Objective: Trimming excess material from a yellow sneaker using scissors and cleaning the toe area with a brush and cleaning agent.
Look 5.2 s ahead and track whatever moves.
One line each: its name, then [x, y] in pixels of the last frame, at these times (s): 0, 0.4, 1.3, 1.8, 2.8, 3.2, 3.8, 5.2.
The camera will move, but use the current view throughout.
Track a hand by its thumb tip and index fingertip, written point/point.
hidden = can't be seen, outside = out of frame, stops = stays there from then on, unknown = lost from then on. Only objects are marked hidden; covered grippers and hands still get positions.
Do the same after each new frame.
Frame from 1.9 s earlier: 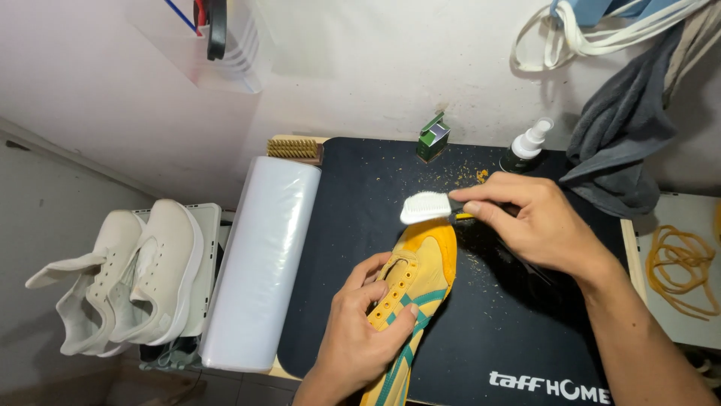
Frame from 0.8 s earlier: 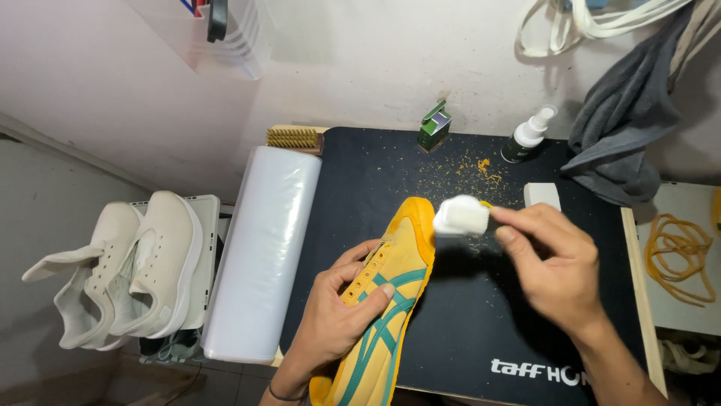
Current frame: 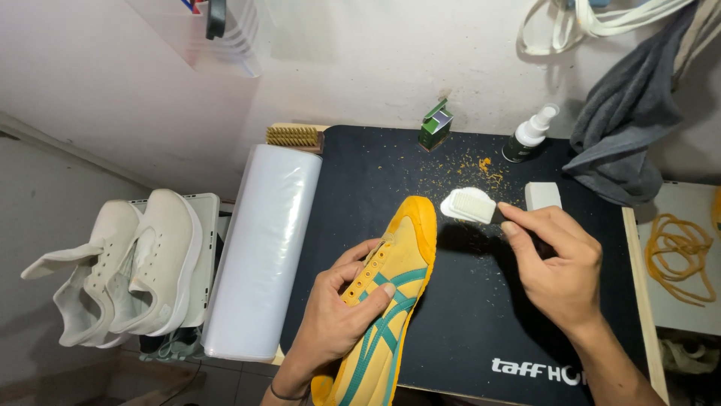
white brush with black handle: [505, 218] [471, 259] [501, 248] [479, 262] [483, 267] [462, 268] [492, 234] [493, 286]
right hand: [498, 238]/[490, 222] [474, 265]/[464, 248] [498, 258]/[500, 236] [477, 270]/[478, 252] [480, 277]/[480, 254] [459, 280]/[457, 259] [494, 241]/[492, 220] [546, 281]/[556, 264]

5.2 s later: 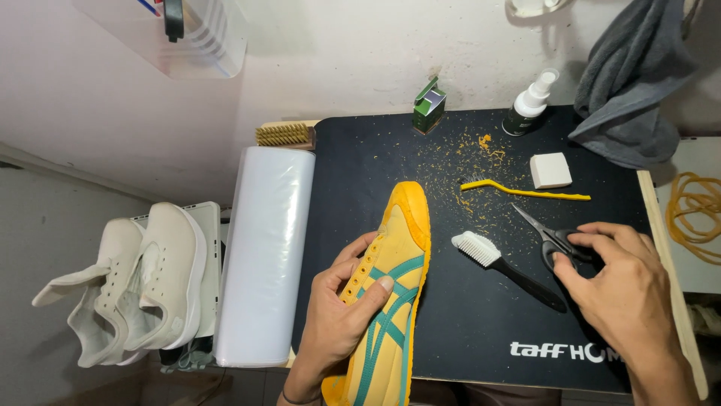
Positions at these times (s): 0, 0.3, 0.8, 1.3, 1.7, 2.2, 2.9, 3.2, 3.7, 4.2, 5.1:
yellow sneaker with green stripes: [388, 297] [386, 295] [400, 289] [405, 289] [403, 287] [407, 288] [424, 300] [430, 304] [439, 315] [443, 327] [435, 316]
black-handled scissors: [554, 239] [544, 259] [484, 326] [484, 317] [483, 314] [490, 314] [537, 328] [549, 327] [569, 330] [577, 350] [545, 349]
left hand: [392, 282]/[397, 283] [390, 282]/[399, 278] [403, 290]/[407, 286] [406, 289]/[410, 288] [404, 290]/[409, 289] [409, 293]/[407, 307] [427, 311]/[411, 328] [432, 315]/[409, 336] [441, 322]/[420, 343] [446, 336]/[421, 358] [435, 323]/[416, 343]
right hand: [562, 257]/[571, 238] [545, 279]/[555, 267] [470, 342]/[476, 350] [489, 335]/[482, 355] [494, 328]/[482, 352] [502, 329]/[485, 353] [540, 337]/[551, 391] [552, 334]/[570, 387] [559, 337]/[598, 390] [561, 358]/outside [537, 364]/[567, 391]

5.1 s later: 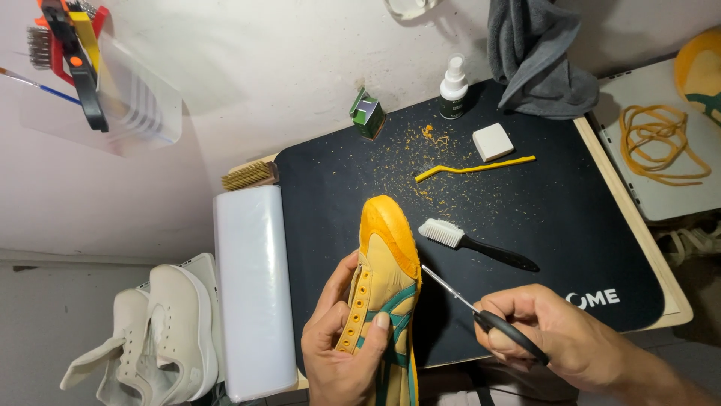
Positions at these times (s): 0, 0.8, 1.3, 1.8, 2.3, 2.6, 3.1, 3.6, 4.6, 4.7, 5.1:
black-handled scissors: [479, 314] [474, 309] [488, 313] [492, 309] [490, 312] [497, 317] [489, 311] [489, 311] [493, 313] [493, 314] [490, 310]
left hand: [383, 315]/[373, 338] [381, 314]/[371, 337] [393, 321]/[365, 353] [399, 327]/[372, 359] [394, 324]/[375, 351] [390, 319]/[378, 340] [392, 321]/[376, 347] [399, 327]/[367, 362] [390, 326]/[372, 352] stops
right hand: [482, 328]/[523, 346] [471, 322]/[510, 338] [493, 332]/[537, 344] [490, 328]/[550, 345] [493, 326]/[545, 337] [497, 338]/[541, 344] [502, 325]/[535, 332] [491, 318]/[553, 333] [497, 332]/[547, 338] [498, 332]/[541, 338] [494, 332]/[540, 331]

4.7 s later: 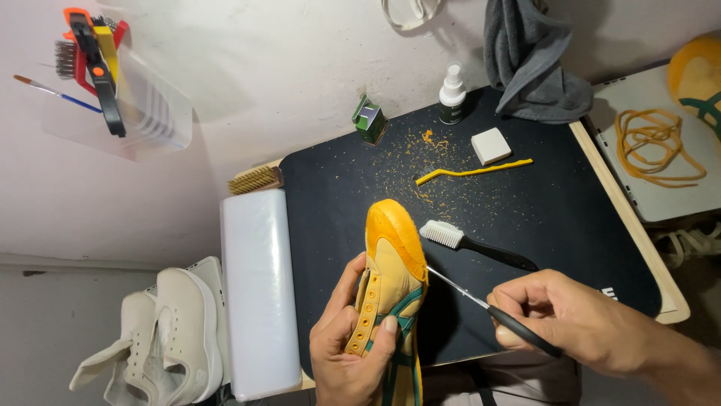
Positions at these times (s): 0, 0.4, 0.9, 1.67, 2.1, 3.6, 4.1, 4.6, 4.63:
yellow sneaker with green stripes: [390, 311] [392, 311] [391, 314] [367, 307] [359, 299] [363, 295] stops
white brush with black handle: [472, 245] [472, 245] [472, 245] [472, 245] [472, 245] [420, 248] [424, 253] [423, 251] [428, 235]
black-handled scissors: [491, 309] [488, 304] [490, 306] [503, 224] [500, 221] [493, 218] stops
left hand: [391, 319]/[372, 346] [394, 319]/[375, 346] [398, 324]/[372, 354] [365, 301]/[368, 309] [359, 286]/[365, 289] [364, 281]/[372, 277] [361, 283]/[369, 280] [361, 283]/[369, 274] [362, 282]/[370, 270]
right hand: [495, 325]/[537, 332] [492, 326]/[537, 325] [490, 307]/[551, 317] [513, 246]/[528, 235] [509, 229]/[520, 223] [411, 258]/[400, 244] [416, 260]/[405, 246] [417, 257]/[403, 240] [423, 242]/[412, 227]

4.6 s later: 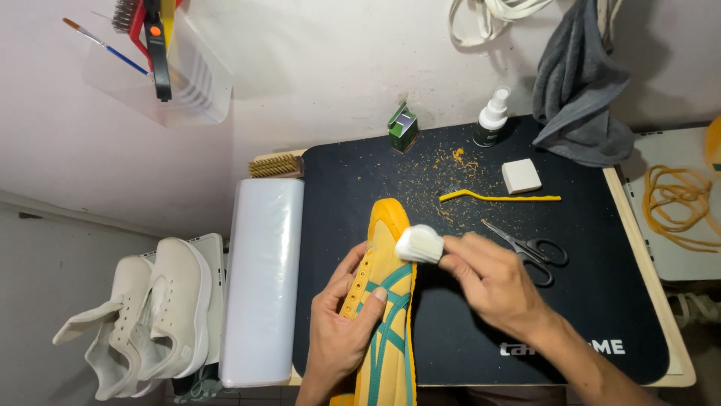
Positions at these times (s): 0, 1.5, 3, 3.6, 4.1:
yellow sneaker with green stripes: [383, 304] [387, 309] [407, 306] [397, 305] [400, 308]
white brush with black handle: [452, 255] [444, 273] [485, 189] [482, 220] [476, 198]
left hand: [383, 292]/[391, 280] [388, 293]/[395, 281] [407, 297]/[404, 310] [412, 306]/[392, 318] [425, 316]/[411, 313]
right hand: [449, 262]/[440, 244] [440, 281]/[428, 267] [479, 196]/[480, 182] [476, 228]/[476, 219] [474, 205]/[472, 192]

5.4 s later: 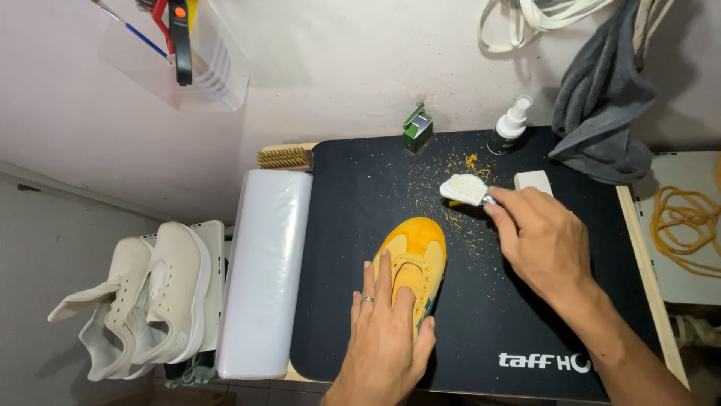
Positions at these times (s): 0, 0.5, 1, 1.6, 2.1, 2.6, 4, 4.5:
yellow sneaker with green stripes: [402, 310] [399, 318] [398, 321] [396, 327] [403, 328] [405, 291] [394, 244] [404, 243]
white brush with black handle: [496, 202] [510, 273] [493, 286] stops
black-handled scissors: [533, 262] [533, 262] [531, 263] [533, 265] [483, 285] [492, 218] [472, 191] [485, 174]
left hand: [430, 321]/[412, 314] [396, 248]/[383, 238] [387, 230]/[389, 245] [393, 223]/[382, 262] [378, 228]/[391, 247] [367, 185]/[420, 201] [375, 148]/[434, 146] [362, 151]/[423, 154]
right hand: [493, 209]/[491, 193] [514, 287]/[517, 268] [545, 284]/[554, 266] [533, 284]/[546, 270] [478, 301]/[466, 279] [482, 241]/[479, 226] [473, 218]/[501, 185] [478, 210]/[500, 189]

